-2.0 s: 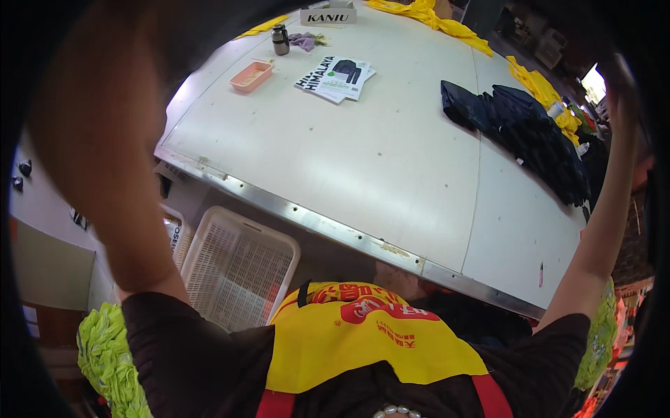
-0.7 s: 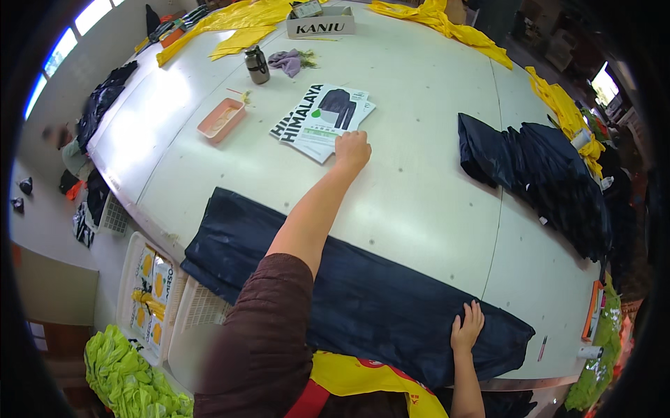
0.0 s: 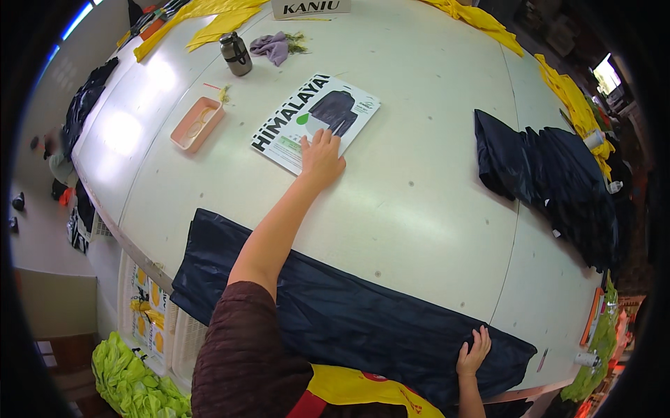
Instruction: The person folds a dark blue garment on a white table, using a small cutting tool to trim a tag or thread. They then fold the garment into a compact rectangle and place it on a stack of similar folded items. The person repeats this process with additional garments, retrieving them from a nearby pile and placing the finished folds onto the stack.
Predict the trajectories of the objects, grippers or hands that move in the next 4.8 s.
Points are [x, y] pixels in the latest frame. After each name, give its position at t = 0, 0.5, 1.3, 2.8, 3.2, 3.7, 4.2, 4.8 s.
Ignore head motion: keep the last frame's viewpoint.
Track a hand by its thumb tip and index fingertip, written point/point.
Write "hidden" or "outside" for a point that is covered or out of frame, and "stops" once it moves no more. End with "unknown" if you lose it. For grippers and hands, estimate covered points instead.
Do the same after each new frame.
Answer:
dark navy pants: [351, 313] [351, 313] [351, 313] [419, 312] [393, 283] [479, 356] [474, 348] [474, 350]
stack of HIMALAYA printed sheets: [315, 123] [304, 109] [265, 89] stops
pink thread snips: [542, 361] [542, 361] [542, 361] [542, 361] [542, 361] [539, 352] [527, 366] [545, 350]
left hand: [338, 159]/[337, 138] [324, 136]/[323, 122] [271, 233]/[264, 214] [186, 268]/[181, 267] [188, 257]/[175, 265] [519, 318]/[523, 308] [534, 331]/[530, 325] [537, 327]/[533, 324]
right hand: [466, 343]/[476, 332] [466, 343]/[476, 333] [470, 341]/[480, 328] [525, 342]/[522, 339] [525, 362]/[516, 369] [535, 354]/[537, 354] [526, 368]/[525, 367] [543, 353]/[539, 356]

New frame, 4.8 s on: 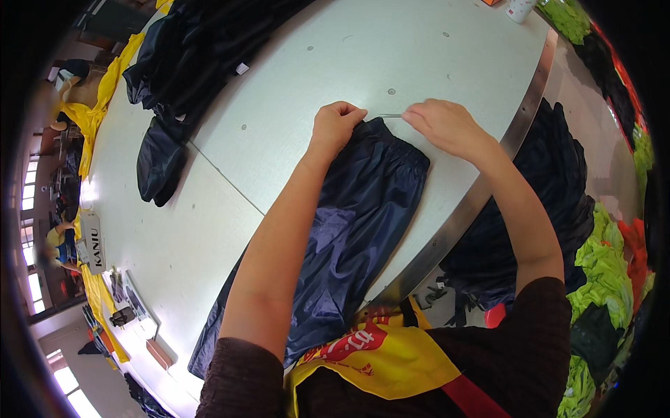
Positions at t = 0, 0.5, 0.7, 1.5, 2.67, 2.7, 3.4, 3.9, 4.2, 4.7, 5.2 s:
dark navy pants: [319, 256] [318, 261] [316, 261] [279, 276] [264, 320] [264, 321] [259, 308] [247, 304] [263, 297] [251, 306] [252, 289]
pink thread snips: [401, 115] [380, 116] [377, 113] [444, 88] stops
left hand: [363, 113]/[359, 119] [367, 111]/[361, 117] [357, 104]/[355, 110] [220, 274]/[219, 273] [254, 394]/[246, 389] [252, 397]/[245, 392] [219, 381]/[221, 384] [185, 384]/[188, 385] [203, 361]/[203, 367] [200, 353]/[190, 356] [212, 360]/[217, 360]
right hand: [407, 119]/[418, 121] [382, 118]/[401, 120] [381, 112]/[397, 113] [382, 128]/[386, 120] [385, 191]/[370, 193] [390, 189]/[376, 190] [339, 156]/[359, 139] [354, 135]/[379, 122] [352, 137]/[367, 113] [362, 128]/[375, 95] [264, 336]/[239, 318]

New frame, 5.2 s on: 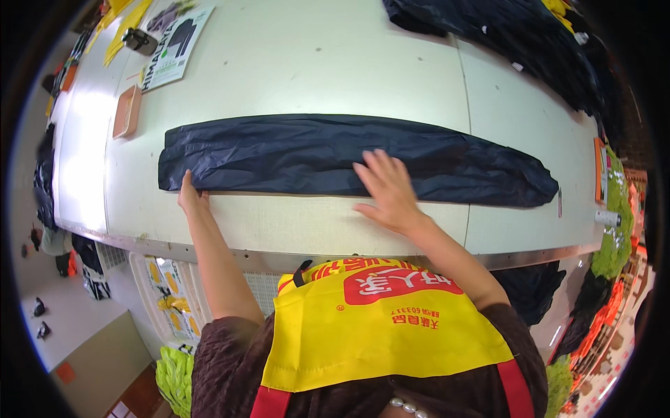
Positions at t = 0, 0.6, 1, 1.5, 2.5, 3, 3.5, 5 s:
dark navy pants: [345, 155] [423, 167] [443, 146] [432, 157] [455, 161] [436, 151] [437, 153] outside
left hand: [189, 173]/[189, 177] [505, 45]/[491, 19] [495, 192]/[504, 163] [400, 160]/[398, 130] [468, 171]/[465, 139] [443, 162]/[430, 136] [441, 173]/[429, 138] outside
right hand: [357, 206]/[360, 165] [319, 215]/[319, 176] [329, 239]/[331, 218] [492, 143]/[505, 130] [422, 156]/[411, 141] [420, 166]/[415, 147] [471, 138]/[470, 117] [481, 180]/[494, 166]

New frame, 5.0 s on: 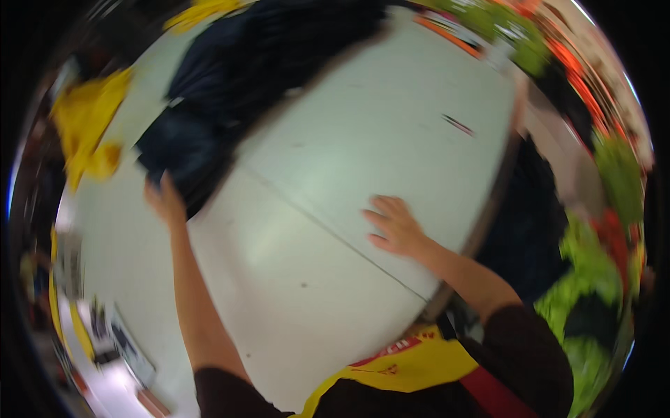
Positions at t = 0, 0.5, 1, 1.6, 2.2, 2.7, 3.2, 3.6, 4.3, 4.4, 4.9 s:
dark navy pants: [175, 152] [176, 169] [176, 169] [176, 169] [176, 169] [176, 169] [176, 169] [176, 169] [176, 169] [176, 169] hidden
pink thread snips: [457, 124] [457, 124] [457, 124] [457, 124] [457, 124] [457, 124] [457, 124] [457, 124] [457, 124] [457, 124] [438, 124]
dark navy pants: hidden hidden [534, 250] [550, 301] [504, 391] outside outside outside outside [480, 414] [509, 368]
left hand: [166, 173]/[149, 176] [403, 326]/[398, 308] [417, 295]/[404, 284] [540, 267]/[534, 259] outside/[455, 399] outside outside outside outside outside [508, 410]/[506, 409]
right hand: [373, 235]/[368, 213] [424, 238]/[424, 220] [546, 228]/[546, 234] [554, 358]/[549, 355] [553, 366]/[551, 354] outside outside/[479, 410] outside [495, 271]/[488, 267] [489, 216]/[483, 210] [445, 130]/[443, 121]

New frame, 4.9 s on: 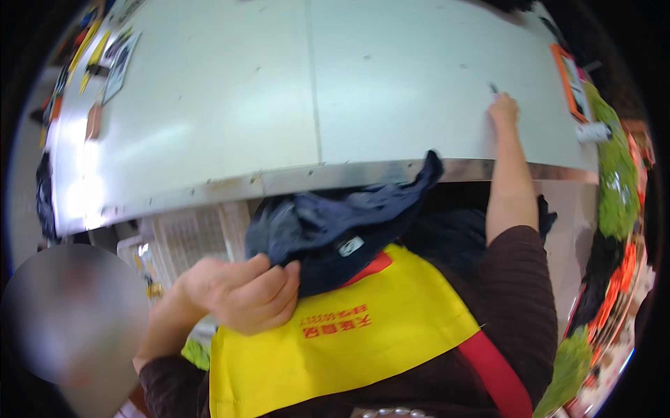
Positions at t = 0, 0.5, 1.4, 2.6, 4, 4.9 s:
pink thread snips: [496, 92] [481, 109] [331, 259] [501, 104] stops
dark navy pants: [340, 225] [331, 251] [315, 260] [283, 214] outside [176, 145]
left hand: [282, 289]/[282, 283] [303, 306]/[309, 300] [304, 308]/[309, 300] [223, 246]/[201, 249] [90, 367]/[91, 351] [237, 208]/[252, 191]
right hand: [497, 100]/[502, 97] [403, 157]/[395, 178] [346, 249]/[380, 257] [383, 190]/[392, 183] outside unknown

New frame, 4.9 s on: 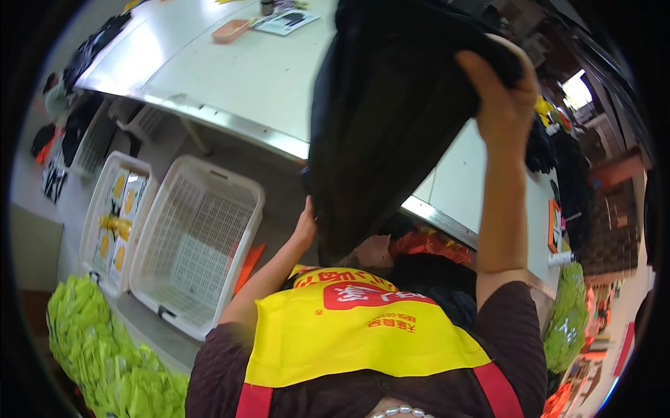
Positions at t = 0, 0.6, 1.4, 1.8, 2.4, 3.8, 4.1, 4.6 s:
dark navy pants: [393, 115] [384, 149] [298, 56] outside [393, 126] [379, 106] stops
left hand: [306, 199]/[319, 197] [288, 163]/[287, 167] [179, 64]/[182, 56] unknown
right hand: [470, 64]/[481, 44] [510, 95]/[516, 64] outside [581, 49]/[580, 38] [440, 178]/[441, 163] [433, 191]/[440, 176] stops

